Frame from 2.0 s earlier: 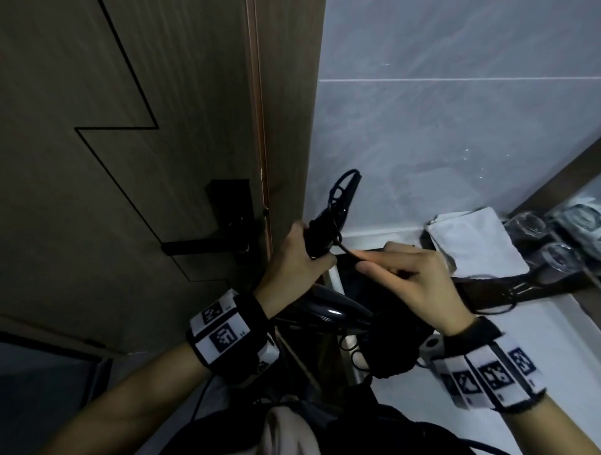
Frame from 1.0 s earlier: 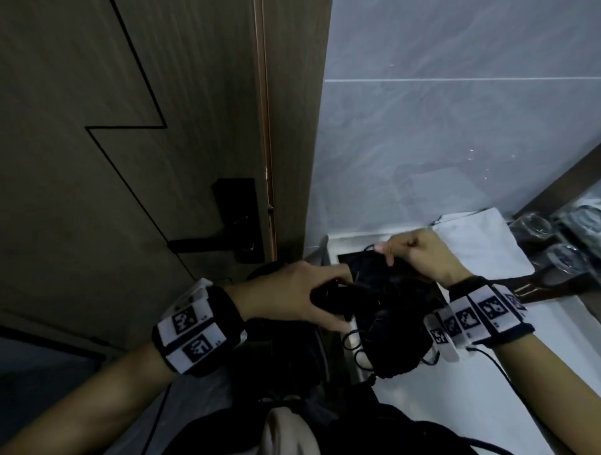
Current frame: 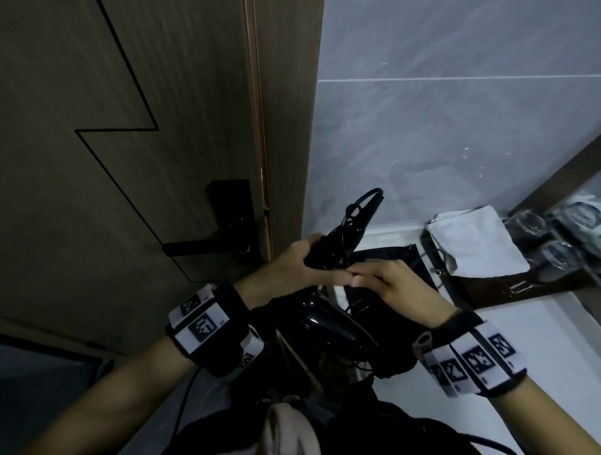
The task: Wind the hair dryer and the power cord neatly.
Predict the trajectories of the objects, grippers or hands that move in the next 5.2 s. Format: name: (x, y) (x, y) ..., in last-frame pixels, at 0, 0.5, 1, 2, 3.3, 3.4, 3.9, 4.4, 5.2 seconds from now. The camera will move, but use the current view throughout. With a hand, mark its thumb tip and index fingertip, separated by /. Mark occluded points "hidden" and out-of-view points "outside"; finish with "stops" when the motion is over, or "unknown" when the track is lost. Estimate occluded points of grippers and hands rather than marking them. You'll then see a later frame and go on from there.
black hair dryer: (315, 296) (305, 285) (306, 287) (305, 297) (313, 294) (313, 297) (307, 290) (322, 304) (324, 304)
black power cord with plug: (349, 267) (386, 248) (359, 254) (371, 289) (394, 260) (398, 259) (369, 271) (364, 255) (385, 240)
left hand: (349, 277)/(346, 255) (332, 268)/(334, 237) (340, 286)/(334, 248) (335, 272)/(327, 251) (326, 273)/(320, 258) (326, 271)/(319, 260) (322, 254)/(313, 249) (348, 271)/(333, 276) (345, 270)/(331, 264)
right hand: (347, 279)/(338, 280) (393, 232)/(404, 262) (374, 242)/(367, 258) (411, 263)/(402, 261) (401, 245)/(409, 226) (405, 234)/(401, 214) (366, 290)/(353, 271) (367, 262)/(358, 255) (382, 248)/(376, 239)

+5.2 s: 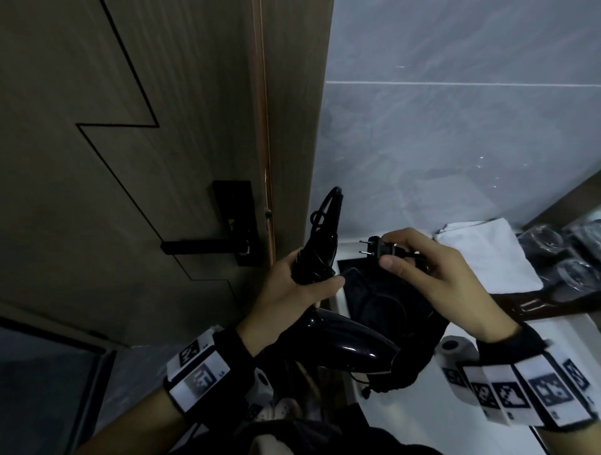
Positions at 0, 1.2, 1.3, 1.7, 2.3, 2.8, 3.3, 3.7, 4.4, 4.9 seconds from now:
black hair dryer: (319, 314) (322, 329) (322, 328) (321, 324) (321, 324) (314, 317) (314, 300) (312, 303) (323, 295) (313, 295)
black power cord with plug: (387, 251) (389, 245) (388, 243) (377, 245) (376, 241) (373, 250) (377, 235) (345, 223) (352, 223) (367, 206)
left hand: (343, 281)/(330, 273) (352, 317)/(347, 292) (353, 315)/(346, 292) (356, 316)/(347, 300) (351, 318)/(346, 305) (345, 317)/(338, 301) (339, 298)/(328, 288) (333, 278)/(325, 267) (341, 281)/(325, 265) (337, 278)/(326, 263)
right hand: (383, 260)/(378, 250) (384, 262)/(378, 254) (380, 265)/(379, 255) (387, 254)/(382, 246) (388, 261)/(386, 244) (370, 288)/(370, 256) (425, 221)/(415, 220) (387, 264)/(418, 242) (352, 249)/(367, 266) (358, 259)/(335, 256)

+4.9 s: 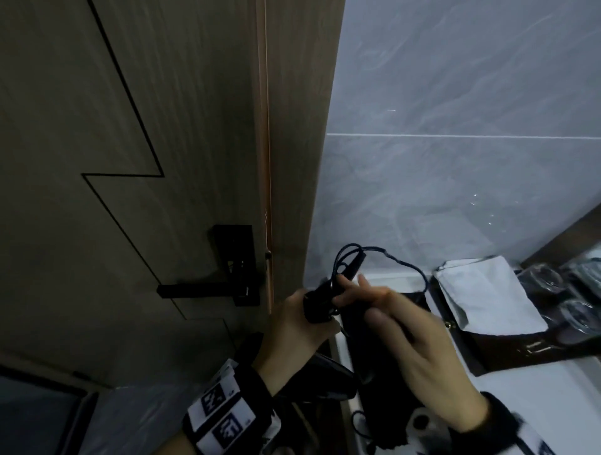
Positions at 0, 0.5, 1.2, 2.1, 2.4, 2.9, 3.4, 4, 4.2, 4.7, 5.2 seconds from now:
black hair dryer: (315, 342) (310, 352) (305, 357) (297, 356) (297, 354) (313, 385) (320, 365) (300, 349) (300, 351) (303, 355) (308, 346)
black power cord with plug: (371, 258) (366, 252) (373, 292) (366, 301) (366, 319) (362, 320) (351, 279) (352, 310) (354, 305) (353, 297) (360, 291)
left hand: (338, 323)/(328, 308) (337, 321)/(322, 312) (330, 310)/(316, 321) (316, 315)/(306, 324) (315, 313)/(306, 318) (351, 384)/(345, 363) (347, 349)/(340, 316) (314, 308)/(303, 323) (318, 310)/(308, 307) (319, 315)/(310, 306) (327, 315)/(314, 304)
right hand: (363, 314)/(339, 310) (362, 301)/(349, 270) (391, 319)/(386, 323) (396, 320)/(376, 316) (392, 336)/(386, 347) (342, 277)/(354, 277) (351, 290)/(353, 280) (374, 328)/(377, 328) (387, 310)/(395, 321) (382, 305)/(379, 289) (399, 291)/(382, 300)

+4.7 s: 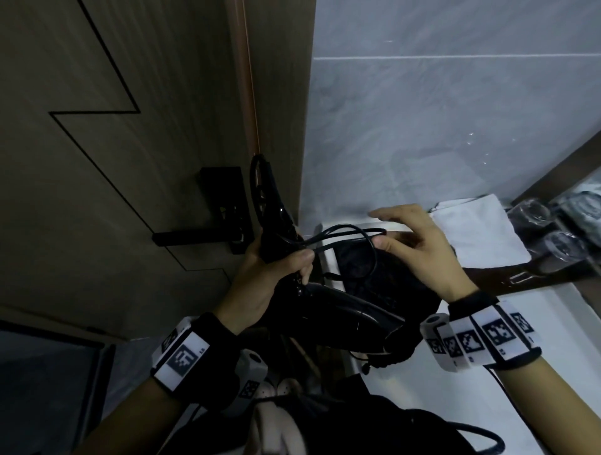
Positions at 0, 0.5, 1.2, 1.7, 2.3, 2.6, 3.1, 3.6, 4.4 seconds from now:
black hair dryer: (299, 286) (303, 279) (317, 289) (304, 282) (299, 275) (302, 279) (286, 271) (305, 274) (309, 282)
black power cord with plug: (346, 235) (353, 225) (370, 237) (373, 227) (325, 231) (322, 241) (341, 232) (316, 230) (319, 249)
left hand: (312, 249)/(304, 242) (321, 251)/(308, 240) (341, 261)/(296, 199) (323, 249)/(296, 207) (321, 245)/(279, 201) (328, 250)/(286, 222) (298, 236)/(283, 227) (323, 245)/(305, 238) (332, 265)/(322, 248)
right hand: (373, 240)/(371, 225) (390, 222)/(374, 233) (413, 232)/(408, 247) (420, 248)/(413, 256) (313, 239)/(318, 239) (308, 245)/(316, 253) (384, 259)/(365, 265) (316, 230)/(326, 226) (370, 260)/(319, 252)

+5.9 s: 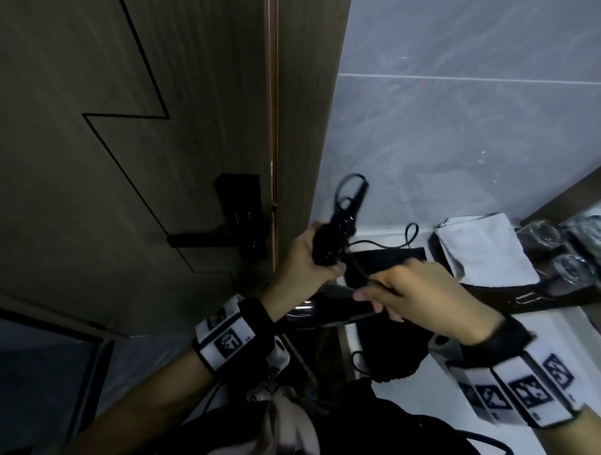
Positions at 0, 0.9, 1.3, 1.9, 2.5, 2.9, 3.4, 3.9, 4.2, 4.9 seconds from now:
black hair dryer: (321, 281) (322, 293) (319, 286) (339, 292) (330, 306) (315, 290) (336, 299) (320, 303) stops
black power cord with plug: (359, 263) (397, 244) (371, 265) (384, 248) (387, 271) (359, 269) (371, 258) (378, 257) (376, 242) (354, 257)
left hand: (345, 268)/(343, 237) (368, 294)/(368, 270) (371, 293)/(358, 268) (384, 272)/(373, 266) (375, 323)/(378, 291) (364, 295)/(351, 270) (373, 292)/(360, 273) (354, 283)/(347, 278) (345, 283)/(338, 270) (338, 279)/(332, 251)
right hand: (355, 291)/(382, 307) (376, 242)/(400, 263) (366, 244)/(378, 269) (376, 278)/(389, 307) (377, 266)/(390, 265) (356, 265)/(381, 281) (371, 279)/(383, 316) (393, 306)/(381, 293) (438, 300)/(429, 298) (381, 299)/(387, 290)

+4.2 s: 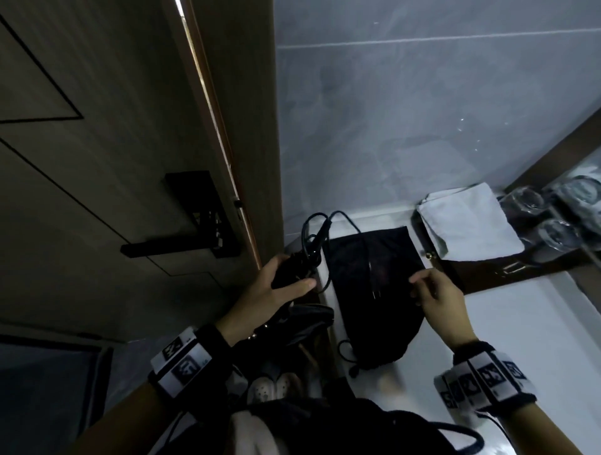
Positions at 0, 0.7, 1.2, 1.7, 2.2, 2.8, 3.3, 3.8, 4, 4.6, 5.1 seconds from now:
black hair dryer: (289, 302) (287, 300) (283, 303) (278, 310) (285, 325) (281, 327) (280, 321) (258, 306) (248, 306) (274, 295) (268, 296)
black power cord with plug: (346, 230) (334, 244) (346, 202) (344, 266) (325, 253) (324, 255) (312, 245) (302, 247) (294, 242) (337, 227) (305, 255)
left hand: (315, 278)/(309, 263) (306, 274)/(299, 245) (302, 280)/(301, 249) (291, 280)/(299, 252) (305, 294)/(318, 276) (304, 296)/(320, 284) (306, 284)/(315, 278) (278, 257)/(277, 261) (258, 249)/(260, 252) (305, 268)/(286, 259) (303, 270)/(282, 255)
right hand: (420, 281)/(411, 281) (365, 284)/(371, 275) (392, 240)/(407, 236) (352, 213)/(338, 198) (324, 233)/(305, 237) (335, 216)/(313, 240) (305, 259)/(299, 223) (335, 194)/(307, 205) (366, 200)/(328, 227) (317, 289)/(334, 279) (321, 257)/(308, 264)

